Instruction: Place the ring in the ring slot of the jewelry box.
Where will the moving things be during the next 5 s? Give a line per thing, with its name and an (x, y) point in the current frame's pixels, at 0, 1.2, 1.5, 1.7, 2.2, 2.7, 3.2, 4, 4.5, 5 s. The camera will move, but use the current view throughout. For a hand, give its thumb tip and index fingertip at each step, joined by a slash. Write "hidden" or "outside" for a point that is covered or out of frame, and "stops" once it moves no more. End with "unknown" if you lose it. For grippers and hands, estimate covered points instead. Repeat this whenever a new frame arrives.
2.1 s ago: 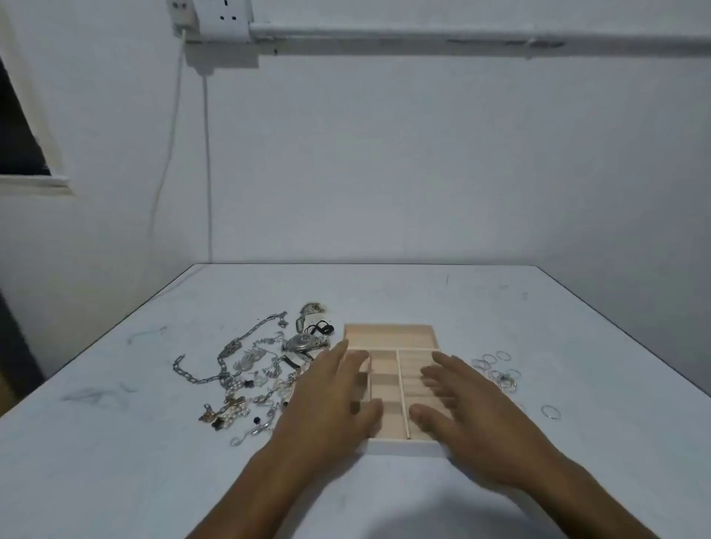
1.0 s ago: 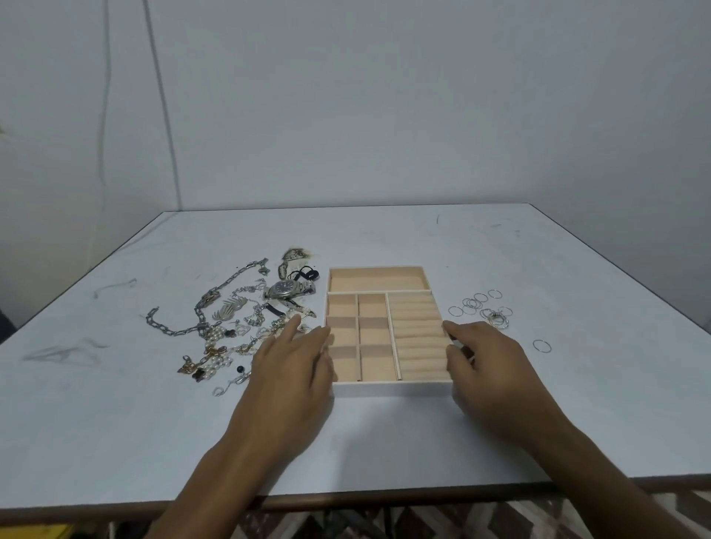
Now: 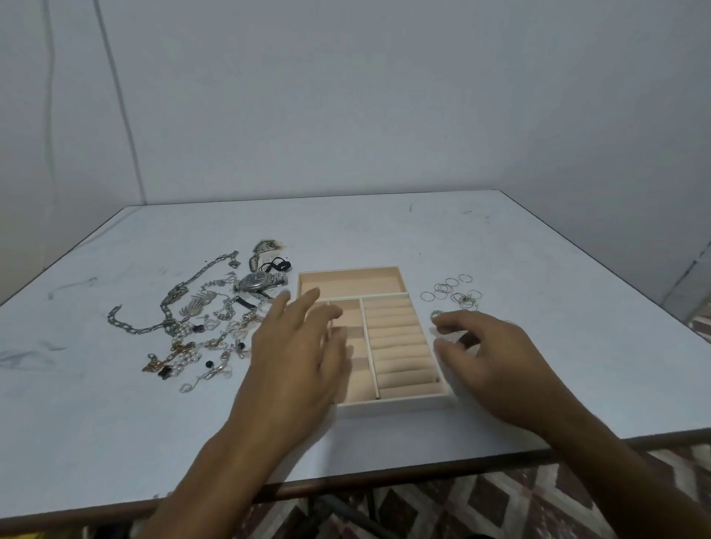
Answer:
thin silver ring: (509, 326) (509, 326) (512, 326) (512, 321) (444, 316) (421, 302) (425, 302) (418, 296) (395, 301) (387, 304)
thin silver ring: hidden hidden hidden (472, 316) (368, 300) (368, 298) (374, 304) stops
left hand: (341, 324)/(346, 306) (466, 321)/(455, 314) (470, 321)/(466, 313) (480, 315)/(469, 308) (371, 289)/(366, 287) (371, 292)/(370, 291) (373, 300)/(378, 299) (369, 292)/(381, 294) (364, 293)/(376, 287) (351, 294)/(363, 291)
right hand: (437, 334)/(429, 311) (501, 324)/(503, 325) (504, 327)/(515, 325) (503, 325)/(512, 325) (442, 310)/(443, 307) (416, 299)/(426, 298) (428, 295)/(426, 297) (430, 289)/(417, 289) (401, 293)/(392, 296) (396, 296)/(383, 299)

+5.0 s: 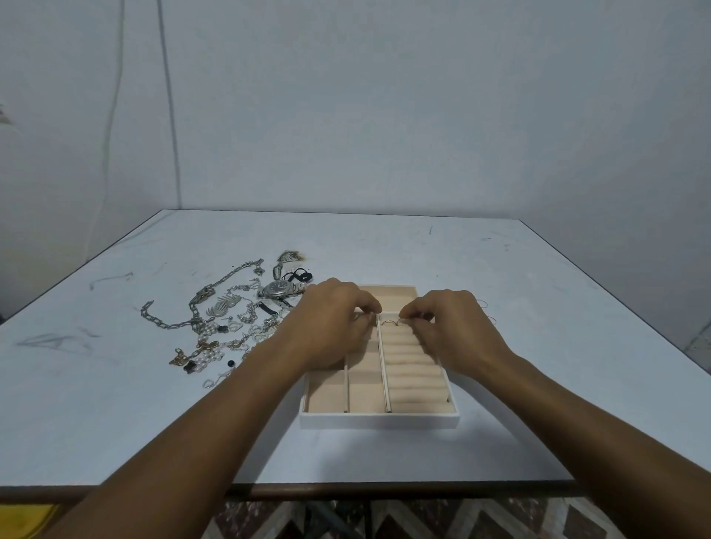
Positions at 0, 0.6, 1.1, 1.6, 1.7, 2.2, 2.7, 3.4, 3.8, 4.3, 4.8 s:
thin silver ring: (492, 352) (492, 352) (492, 352) (491, 353) (491, 353) (487, 346) (452, 337) (420, 321) stops
thin silver ring: hidden hidden (475, 349) (460, 340) (457, 338) (440, 328) (385, 311) (380, 319) (381, 320) (382, 321) (389, 322)
left hand: (369, 309)/(380, 307) (394, 309)/(405, 307) (476, 338)/(474, 333) (475, 348)/(476, 342) (478, 347)/(475, 341) (446, 312)/(439, 309) (383, 301)/(385, 304) (377, 309)/(380, 311) (380, 308)/(384, 311) (381, 311)/(384, 311) (387, 316)/(390, 315)
right hand: (412, 315)/(399, 317) (451, 304)/(432, 296) (511, 346)/(508, 348) (491, 350)/(496, 352) (493, 349)/(497, 352) (492, 349)/(488, 347) (465, 329)/(461, 335) (426, 313)/(420, 320) (423, 312)/(417, 318) (428, 322)/(418, 325) (447, 318)/(422, 310)

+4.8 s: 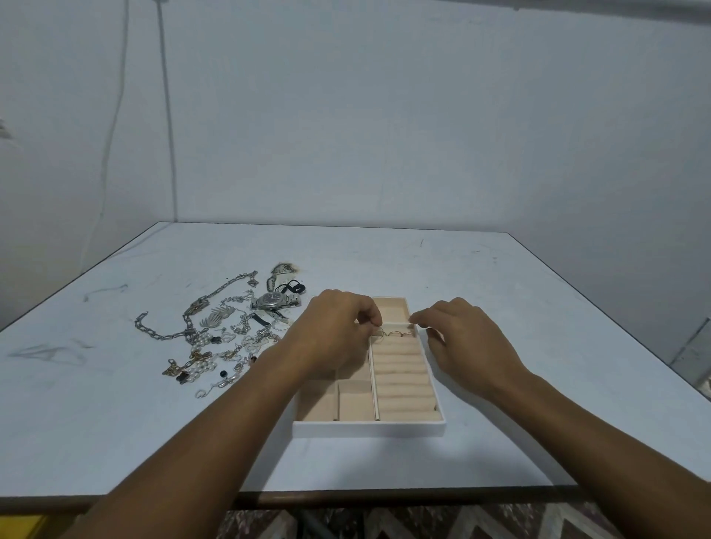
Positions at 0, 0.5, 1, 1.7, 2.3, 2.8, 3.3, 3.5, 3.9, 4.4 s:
thin silver ring: hidden hidden hidden (478, 325) (485, 328) (484, 322) (431, 327) (424, 331) (428, 336) (427, 339)
thin silver ring: (432, 328) (432, 328) (432, 328) hidden hidden (427, 304) (376, 311) (382, 322) (391, 337) (393, 341)
left hand: (377, 326)/(380, 325) (380, 332)/(383, 332) (364, 331)/(384, 337) (435, 327)/(432, 315) (438, 321)/(438, 315) (420, 293)/(427, 295) (375, 301)/(377, 303) (381, 316)/(385, 318) (397, 333)/(395, 332) (395, 328)/(400, 325)
right hand: (435, 328)/(411, 320) (444, 331)/(428, 324) (466, 327)/(453, 322) (483, 329)/(475, 326) (486, 329)/(495, 328) (495, 316)/(491, 319) (434, 321)/(434, 326) (425, 326)/(424, 329) (428, 328)/(428, 333) (430, 331)/(429, 337)

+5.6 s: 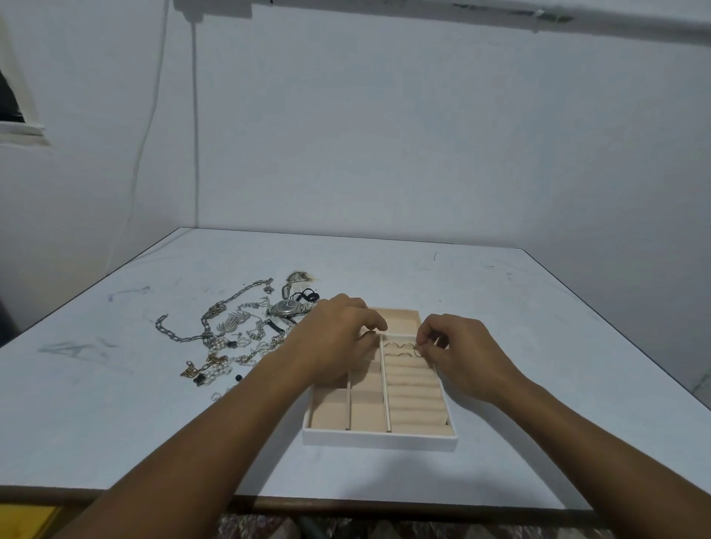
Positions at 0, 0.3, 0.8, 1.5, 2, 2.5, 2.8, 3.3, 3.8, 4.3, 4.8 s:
thin silver ring: (483, 329) (483, 329) (483, 329) (483, 329) (483, 329) (487, 333) (492, 334) (480, 327) (430, 336) (425, 346) (425, 348)
thin silver ring: hidden hidden hidden hidden hidden hidden hidden (432, 327) (389, 343) (390, 359) (394, 362)
left hand: (378, 328)/(385, 321) (377, 327)/(388, 319) (381, 329)/(393, 320) (457, 330)/(449, 321) (465, 341)/(454, 334) (462, 337)/(459, 331) (451, 333)/(460, 331) (428, 314)/(434, 315) (391, 337)/(393, 335) (397, 352)/(397, 351) (402, 353)/(402, 352)
right hand: (425, 343)/(421, 351) (434, 351)/(417, 352) (437, 351)/(414, 352) (500, 329)/(487, 325) (482, 328)/(478, 328) (485, 334)/(490, 334) (496, 335)/(496, 334) (492, 329)/(485, 328) (444, 334)/(432, 334) (440, 342)/(428, 345) (441, 345)/(428, 346)

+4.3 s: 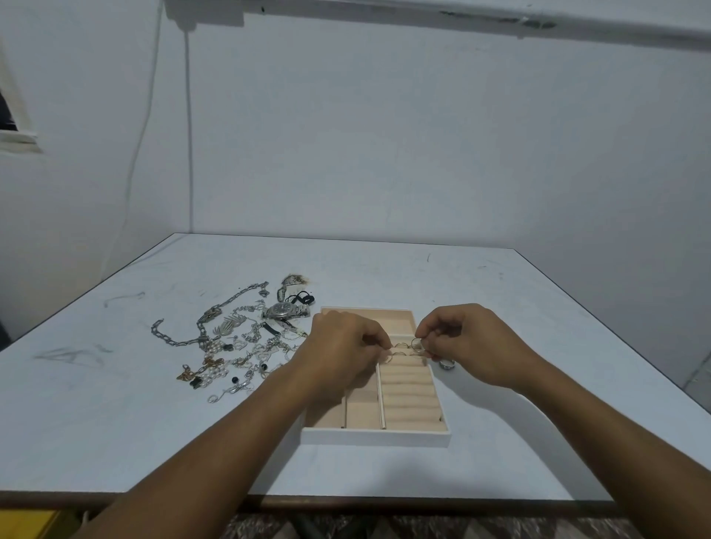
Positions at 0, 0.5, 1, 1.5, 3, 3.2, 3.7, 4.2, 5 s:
thin silver ring: (418, 345) (418, 347) (417, 348) (411, 355) (407, 360) hidden hidden hidden hidden
thin silver ring: (462, 330) (462, 330) (462, 330) (462, 330) (462, 330) (462, 330) (462, 330) (462, 330) (478, 325)
left hand: (391, 351)/(391, 350) (396, 352)/(396, 351) (384, 355)/(402, 357) (385, 359)/(405, 354) (365, 339)/(386, 333) (392, 330)/(405, 326) (454, 329)/(451, 322) (462, 332)/(454, 328) (451, 318)/(460, 322)
right hand: (433, 340)/(421, 343) (433, 343)/(421, 344) (434, 345)/(421, 348) (424, 350)/(412, 353) (415, 350)/(405, 355) (453, 330)/(441, 333) (481, 332)/(473, 326) (467, 329)/(460, 329) (484, 323)/(482, 324)

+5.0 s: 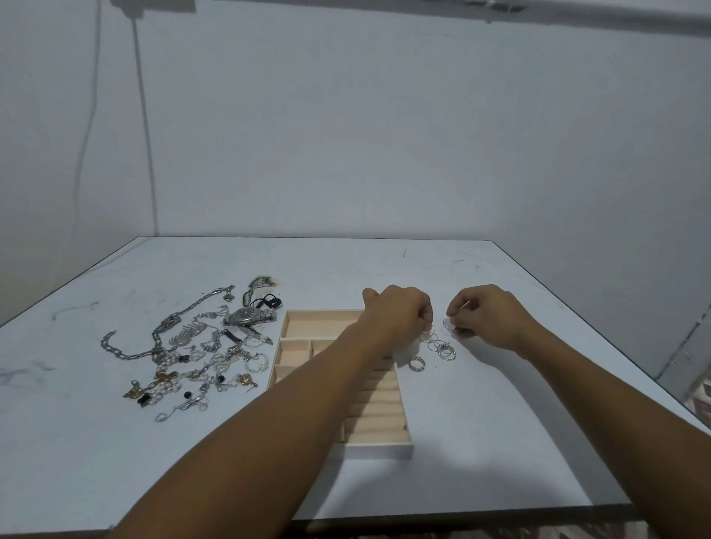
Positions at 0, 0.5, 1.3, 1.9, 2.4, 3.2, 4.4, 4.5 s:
thin silver ring: (449, 323) (411, 333) (379, 362) (382, 366) (382, 368) hidden hidden hidden
thin silver ring: (425, 333) (375, 325) (341, 353) (345, 359) (346, 363) (348, 374) hidden hidden
left hand: (421, 317)/(430, 321) (372, 313)/(381, 314) (340, 339)/(345, 341) (345, 344)/(348, 347) (345, 348)/(348, 353) (355, 365)/(352, 369) (409, 326)/(412, 319) (417, 328)/(416, 321)
right hand: (455, 321)/(453, 322) (422, 329)/(416, 330) (386, 356)/(379, 360) (388, 361)/(377, 365) (384, 361)/(374, 365) (405, 365)/(384, 361) (443, 328)/(438, 331) (432, 333)/(433, 337)

